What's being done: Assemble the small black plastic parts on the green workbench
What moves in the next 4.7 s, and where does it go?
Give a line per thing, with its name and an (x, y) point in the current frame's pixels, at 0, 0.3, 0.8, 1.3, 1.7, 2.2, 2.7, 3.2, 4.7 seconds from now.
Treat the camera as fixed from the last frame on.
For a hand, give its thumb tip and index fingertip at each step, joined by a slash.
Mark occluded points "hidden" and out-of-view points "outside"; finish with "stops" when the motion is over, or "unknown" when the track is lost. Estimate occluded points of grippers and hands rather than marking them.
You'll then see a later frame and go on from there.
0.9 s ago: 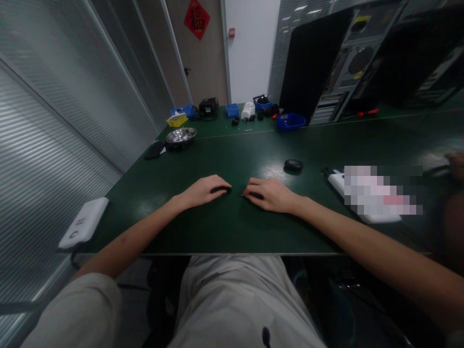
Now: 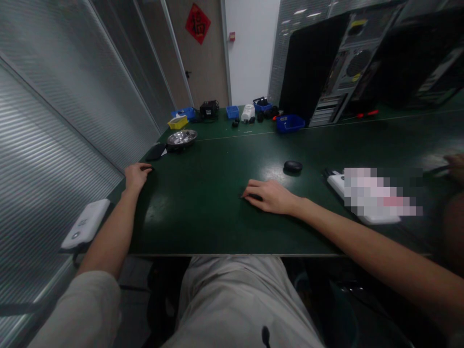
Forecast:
small black plastic part: hidden hidden hidden hidden hidden (147, 168) (146, 167) (148, 168) (233, 197)
left hand: (151, 169)/(152, 167) (150, 169)/(151, 166) (150, 170)/(153, 166) (151, 171)/(153, 168) (150, 170)/(151, 167) (152, 168)/(151, 167) (150, 167)/(151, 166) (151, 168)/(150, 168) (234, 204)/(234, 196)

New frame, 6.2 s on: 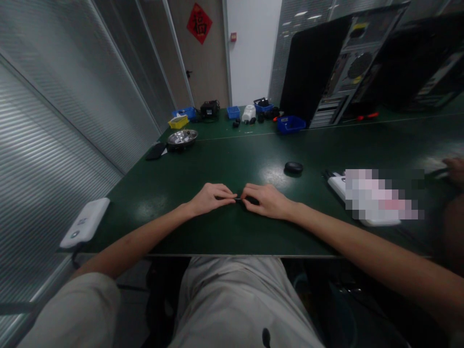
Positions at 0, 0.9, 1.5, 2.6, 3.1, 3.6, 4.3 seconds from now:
thin dark metal-tipped tool: (244, 199) (248, 196) (248, 190) (252, 188) stops
left hand: (234, 203)/(239, 200) (231, 203)/(242, 194) (233, 194)/(240, 193) (150, 171)/(150, 167) (141, 170)/(140, 169) stops
right hand: (245, 203)/(244, 201) (251, 199)/(252, 199) (252, 193)/(253, 192) stops

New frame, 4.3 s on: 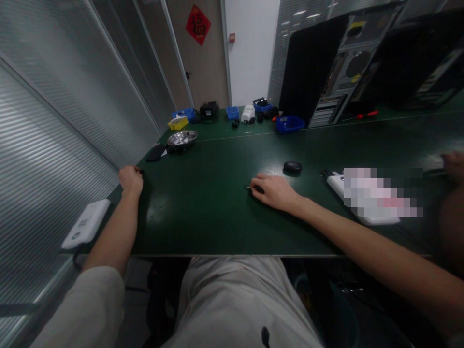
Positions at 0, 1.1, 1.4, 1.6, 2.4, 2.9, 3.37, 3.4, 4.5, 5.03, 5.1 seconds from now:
thin dark metal-tipped tool: (250, 188) (247, 188) (245, 190) (243, 191) (241, 192) (240, 192) (240, 192) (240, 192) (244, 193) (245, 189) (245, 189)
small black plastic part: hidden (165, 163) (231, 192) (231, 192) (233, 192) (233, 193) (233, 193) (233, 193) hidden (230, 196) (230, 198)
left hand: (140, 172)/(140, 171) (167, 165)/(168, 164) (230, 192)/(232, 191) (230, 193)/(233, 191) (230, 194)/(235, 191) (230, 195)/(236, 192) (230, 194)/(235, 191) (230, 195)/(236, 191) (227, 199)/(238, 192) (225, 200)/(233, 198) (227, 200)/(236, 198)
right hand: (254, 191)/(254, 190) (250, 191)/(249, 189) (248, 191)/(248, 191) (245, 193)/(246, 194) (243, 193)/(243, 194) (242, 194)/(242, 195) (242, 195)/(243, 195) (242, 195)/(243, 196) (245, 196)/(245, 195) (251, 192)/(251, 191) (251, 192)/(250, 191)

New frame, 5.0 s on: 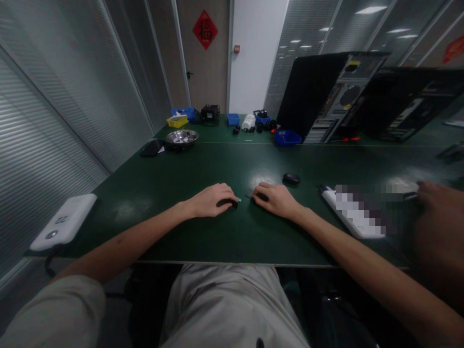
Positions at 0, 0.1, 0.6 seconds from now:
small black plastic part: (236, 202) (237, 204) (193, 169)
left hand: (231, 205)/(239, 204) (233, 206)/(242, 204) (190, 172)/(194, 168)

